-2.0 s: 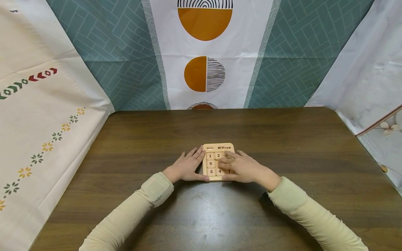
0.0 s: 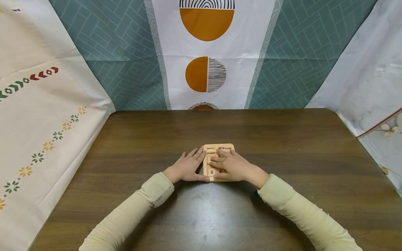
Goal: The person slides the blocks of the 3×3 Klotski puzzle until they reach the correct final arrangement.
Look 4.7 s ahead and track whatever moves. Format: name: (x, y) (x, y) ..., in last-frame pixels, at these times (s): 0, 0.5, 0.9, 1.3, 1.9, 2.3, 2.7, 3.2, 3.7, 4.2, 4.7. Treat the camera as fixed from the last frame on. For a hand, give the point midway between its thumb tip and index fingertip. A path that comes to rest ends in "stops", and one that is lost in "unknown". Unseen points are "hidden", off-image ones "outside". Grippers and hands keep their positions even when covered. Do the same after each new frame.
wooden number tile 2: (219, 156) (219, 156) (216, 156) (211, 156) stops
wooden number tile 5: (227, 155) (227, 155) (227, 155) (227, 155) (227, 155) (227, 155) (227, 155) (227, 155) (227, 158) (228, 164) (228, 164)
wooden number tile 6: hidden hidden (220, 164) (220, 163) (220, 162) (219, 156) stops
right hand: (209, 170) (214, 168) (215, 166) (211, 166) (218, 168) (218, 165) (226, 172) (220, 171) (226, 168) (226, 172) (219, 166)

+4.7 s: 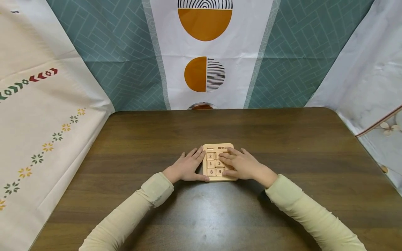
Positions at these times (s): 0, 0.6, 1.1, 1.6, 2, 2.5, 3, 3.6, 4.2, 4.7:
wooden number tile 5: (227, 163) (228, 163) (228, 163) (228, 163) (228, 163) (221, 164) stops
wooden number tile 6: (219, 155) (226, 155) (227, 155) (227, 155) (227, 155) (227, 155) (227, 155) (227, 158) (227, 163) (228, 163)
right hand: (218, 166) (224, 166) (219, 169) (223, 166) (228, 171) (221, 172) (222, 169) (226, 167) (226, 172) (218, 164)

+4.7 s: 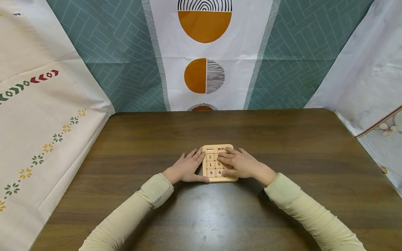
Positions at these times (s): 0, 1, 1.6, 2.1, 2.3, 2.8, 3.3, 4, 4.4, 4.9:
wooden number tile 1: (210, 165) (210, 165) (210, 165) (210, 165) (210, 165) (211, 163) (210, 159) (210, 155) stops
wooden number tile 2: (210, 157) (210, 157) (213, 157) (218, 156) stops
right hand: (218, 165) (216, 165) (212, 167) (218, 167) (214, 171) (211, 171) (211, 171) (214, 184) (213, 180) (213, 175)

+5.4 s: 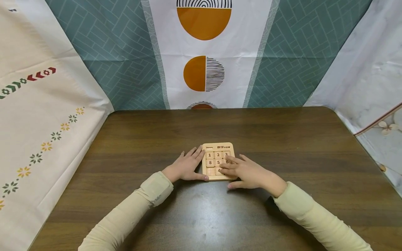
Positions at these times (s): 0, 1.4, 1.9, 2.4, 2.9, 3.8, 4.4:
wooden number tile 6: (227, 162) (227, 162) (227, 162) (227, 162) (227, 160) (222, 160) (218, 160)

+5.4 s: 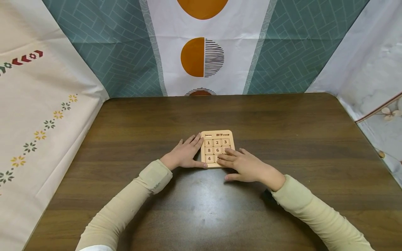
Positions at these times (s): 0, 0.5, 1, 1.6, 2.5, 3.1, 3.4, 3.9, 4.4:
wooden number tile 5: (219, 158) (224, 158) (227, 158) hidden hidden hidden hidden hidden hidden
wooden number tile 6: (217, 150) (217, 150) (217, 150) (217, 152) (218, 158) (218, 158) (218, 158) hidden hidden
wooden number tile 8: (209, 151) (209, 151) (209, 151) (209, 151) (209, 151) (215, 150) stops
right hand: (219, 170) (222, 170) (227, 167) (216, 162) (214, 160) (216, 162) (220, 162) (213, 173) (211, 168)

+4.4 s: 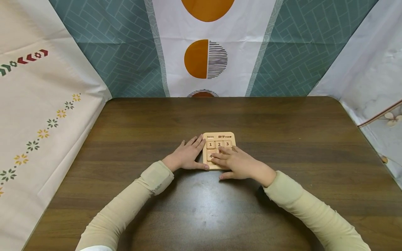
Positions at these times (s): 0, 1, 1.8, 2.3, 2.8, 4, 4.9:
wooden number tile 6: hidden (220, 161) (212, 160) stops
right hand: (213, 169) (221, 172) (213, 172) (226, 171) (228, 172) (228, 170) (220, 162)

